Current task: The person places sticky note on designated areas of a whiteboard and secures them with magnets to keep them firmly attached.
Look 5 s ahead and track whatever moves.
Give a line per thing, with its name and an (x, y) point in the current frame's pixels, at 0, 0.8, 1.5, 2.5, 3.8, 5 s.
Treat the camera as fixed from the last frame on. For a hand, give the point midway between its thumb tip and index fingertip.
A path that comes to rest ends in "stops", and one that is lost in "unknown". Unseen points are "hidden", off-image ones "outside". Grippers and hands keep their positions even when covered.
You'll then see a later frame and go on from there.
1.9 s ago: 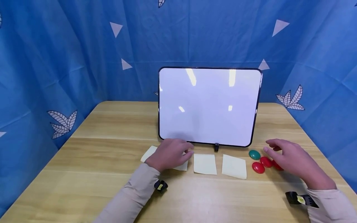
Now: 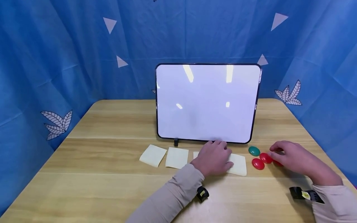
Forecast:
pale yellow sticky note: (236, 164) (235, 164) (238, 167) (237, 163) (239, 160) (236, 147)
red round magnet: (277, 162) (277, 159) (277, 158) (275, 157) (273, 147) (271, 142)
left hand: (227, 160) (227, 160) (228, 164) (231, 153) (231, 151) (226, 144)
right hand: (269, 154) (274, 161) (275, 162) (273, 159) (271, 151) (268, 144)

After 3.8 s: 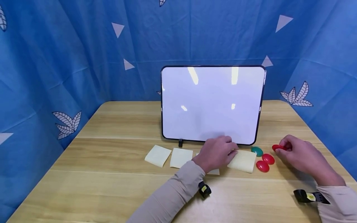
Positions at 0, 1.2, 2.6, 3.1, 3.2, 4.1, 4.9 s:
pale yellow sticky note: (243, 161) (240, 148) (238, 124) (238, 120) (238, 119) (242, 109) (246, 110)
red round magnet: (278, 148) (275, 143) (269, 127) (271, 115) (270, 113) (268, 103) (261, 102)
left hand: (235, 152) (230, 145) (227, 128) (227, 125) (227, 124) (233, 115) (238, 118)
right hand: (276, 152) (273, 146) (269, 127) (271, 115) (269, 113) (268, 100) (261, 101)

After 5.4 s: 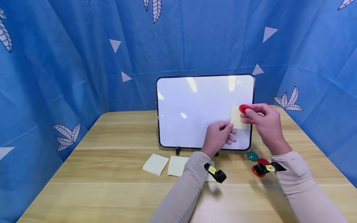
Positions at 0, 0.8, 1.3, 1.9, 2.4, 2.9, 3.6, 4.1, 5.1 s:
left hand: (233, 125) (232, 125) (233, 125) (233, 125) (232, 124) (231, 125) (231, 125) (229, 128) (227, 141)
right hand: (245, 108) (244, 109) (245, 109) (246, 107) (246, 106) (244, 105) (246, 106) (246, 106) (245, 121)

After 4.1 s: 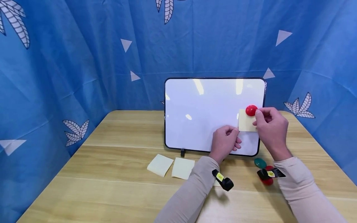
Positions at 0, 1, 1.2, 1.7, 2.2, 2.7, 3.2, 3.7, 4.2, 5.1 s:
pale yellow sticky note: (216, 182) (216, 182) (216, 182) (216, 182) (216, 182) (216, 182) (202, 173) (205, 171) (210, 164) (212, 153)
green round magnet: (260, 163) (260, 163) (260, 163) (260, 163) (260, 163) (259, 162) (258, 160) (258, 161) (256, 161) (250, 156)
left hand: (238, 131) (235, 145) (233, 148) (223, 152) (217, 158) (212, 170) (210, 172) (209, 170) (214, 160) (215, 150)
right hand: (256, 110) (254, 125) (254, 131) (256, 143) (258, 149) (256, 159) (255, 162) (255, 164) (253, 162) (249, 155)

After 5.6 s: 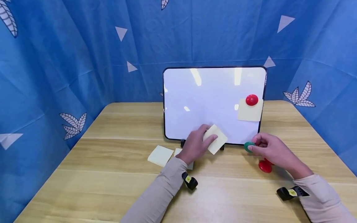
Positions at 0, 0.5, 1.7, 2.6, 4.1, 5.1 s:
pale yellow sticky note: (215, 139) (211, 135) (216, 131) (218, 129) (226, 124) (229, 122)
green round magnet: (249, 147) (250, 147) (248, 148) (246, 134) (245, 116) (237, 111)
left hand: (213, 134) (210, 131) (212, 130) (211, 127) (220, 126) (223, 124)
right hand: (249, 147) (248, 147) (247, 147) (245, 133) (246, 114) (237, 109)

